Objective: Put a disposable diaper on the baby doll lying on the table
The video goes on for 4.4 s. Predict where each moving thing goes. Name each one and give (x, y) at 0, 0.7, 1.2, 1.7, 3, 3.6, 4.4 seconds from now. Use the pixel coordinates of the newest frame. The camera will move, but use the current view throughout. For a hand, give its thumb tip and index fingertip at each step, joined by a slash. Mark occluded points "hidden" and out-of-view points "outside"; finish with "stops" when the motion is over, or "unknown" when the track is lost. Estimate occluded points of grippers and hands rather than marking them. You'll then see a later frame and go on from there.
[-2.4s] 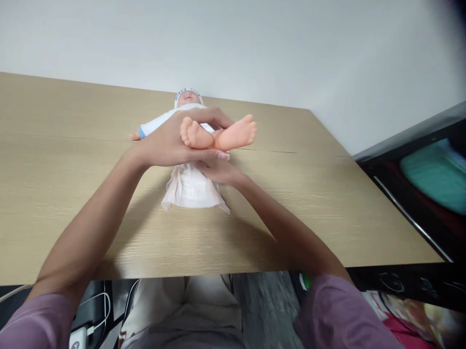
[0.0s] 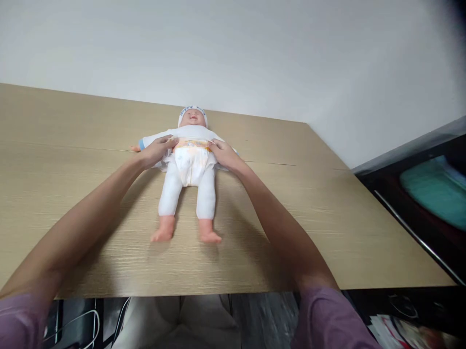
white disposable diaper: (191, 161) (190, 180) (189, 181) stops
left hand: (183, 140)/(176, 148) (218, 173)/(215, 162) (219, 186)/(217, 165) (215, 184)/(214, 155) (152, 171)/(141, 179) (173, 154)/(170, 152) (184, 202)/(181, 208)
right hand: (206, 142)/(212, 151) (224, 179)/(227, 179) (226, 177)/(233, 187) (208, 156)/(212, 167) (165, 167)/(162, 155) (176, 158)/(170, 141) (187, 216)/(186, 214)

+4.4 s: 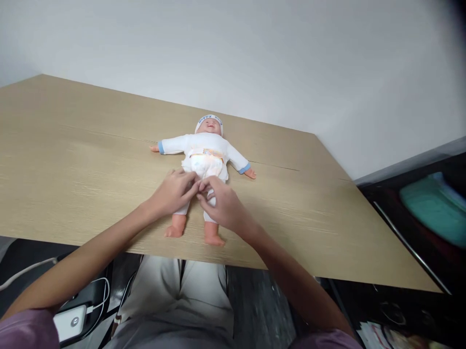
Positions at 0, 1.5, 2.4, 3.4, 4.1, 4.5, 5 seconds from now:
baby doll in white outfit: (205, 151) (205, 151) (205, 151) (205, 151) (228, 197) outside (189, 343)
white disposable diaper: (203, 167) (204, 171) (204, 171) (204, 170) (240, 231) outside outside
left hand: (200, 183)/(196, 189) (199, 184)/(186, 171) (200, 176)/(197, 181) (179, 158)/(171, 147) (183, 198)/(170, 183) outside/(143, 346) outside/(155, 332)
right hand: (201, 195)/(200, 192) (212, 183)/(218, 185) (209, 183)/(213, 191) (233, 176)/(235, 172) (253, 177)/(249, 164) (241, 308)/(220, 291) (216, 314)/(210, 305)

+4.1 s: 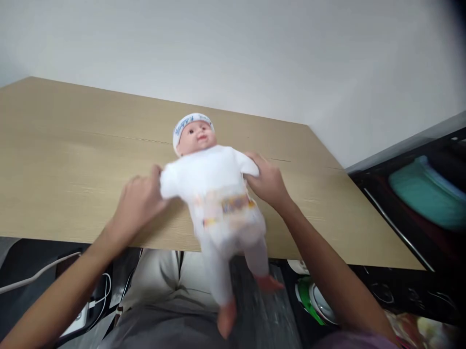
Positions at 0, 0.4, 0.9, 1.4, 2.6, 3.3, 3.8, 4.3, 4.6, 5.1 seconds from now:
baby doll in white outfit: (217, 189) outside (184, 328) (187, 330) (177, 329) (163, 339) (166, 338) (171, 339) (171, 342) outside
white disposable diaper: (230, 221) outside outside outside hidden (209, 320) (210, 330) (211, 348) outside outside
left hand: (174, 193)/(161, 179) outside/(143, 334) outside/(152, 318) (199, 348)/(200, 348) (234, 347)/(236, 321) outside outside outside outside outside
right hand: (242, 169)/(237, 156) (232, 292)/(212, 277) (211, 300)/(206, 293) (223, 275)/(218, 273) unknown

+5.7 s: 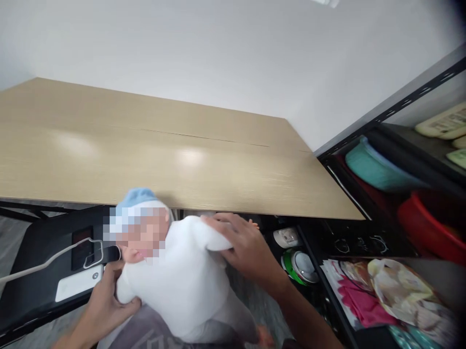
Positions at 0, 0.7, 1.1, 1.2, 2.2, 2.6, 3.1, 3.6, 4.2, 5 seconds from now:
baby doll in white outfit: (188, 291) (196, 203) (192, 163) (193, 158) (194, 130) stops
white disposable diaper: (202, 219) (202, 219) (202, 219) (202, 219) (202, 219) (202, 219) (202, 238) (205, 249) (187, 231) (189, 214)
left hand: (137, 288)/(128, 265) (165, 187)/(156, 178) (169, 154)/(163, 147) (170, 150)/(164, 142) (166, 130)/(162, 121) (164, 138)/(155, 125) (190, 236)/(189, 234) unknown
right hand: (216, 238)/(202, 219) (227, 192)/(228, 182) (219, 160)/(221, 156) (218, 156)/(221, 152) (219, 137)/(224, 126) (220, 152)/(226, 137) (222, 229)/(218, 231) (218, 255)/(220, 256) (210, 229)/(216, 224) (182, 204)/(186, 185)

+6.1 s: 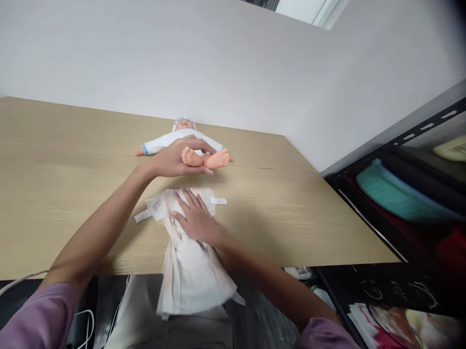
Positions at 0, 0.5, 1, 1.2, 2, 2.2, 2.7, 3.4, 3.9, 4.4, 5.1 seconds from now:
baby doll in white outfit: (185, 142) (180, 136) (184, 145) (185, 149) (187, 165) stops
white disposable diaper: (189, 247) (186, 222) (182, 192) (184, 197) (184, 197) (183, 196) (185, 181) (186, 160) (187, 180) stops
left hand: (214, 175)/(215, 159) (210, 159)/(211, 148) (207, 180)/(209, 164) (203, 192)/(206, 174) (157, 199)/(172, 200) (169, 214)/(170, 201) (171, 173)/(168, 172) (177, 144)/(171, 150) (175, 151)/(171, 153) (207, 177)/(206, 167) (211, 186)/(208, 172)

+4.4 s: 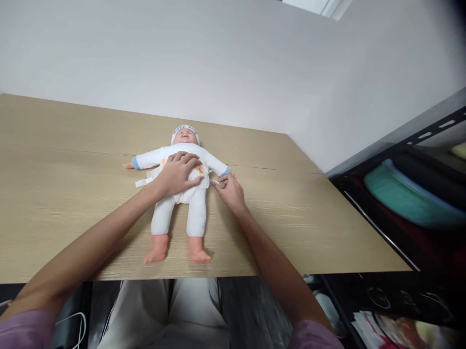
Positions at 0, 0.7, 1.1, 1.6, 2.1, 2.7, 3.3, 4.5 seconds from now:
white disposable diaper: (183, 185) (183, 185) (182, 183) (182, 183) (180, 181) (171, 184) (176, 184) (180, 186)
left hand: (204, 178)/(203, 167) (208, 187)/(205, 173) (206, 187)/(205, 166) (203, 186)/(204, 160) (161, 164)/(159, 158) (150, 170)/(140, 177) (171, 161)/(166, 160) (179, 198)/(167, 200)
right hand: (213, 182)/(220, 182) (216, 179)/(221, 185) (205, 169)/(211, 176) (203, 176)/(199, 169) (200, 176)/(193, 164) (164, 174)/(165, 156) (172, 163)/(168, 153) (187, 204)/(190, 206)

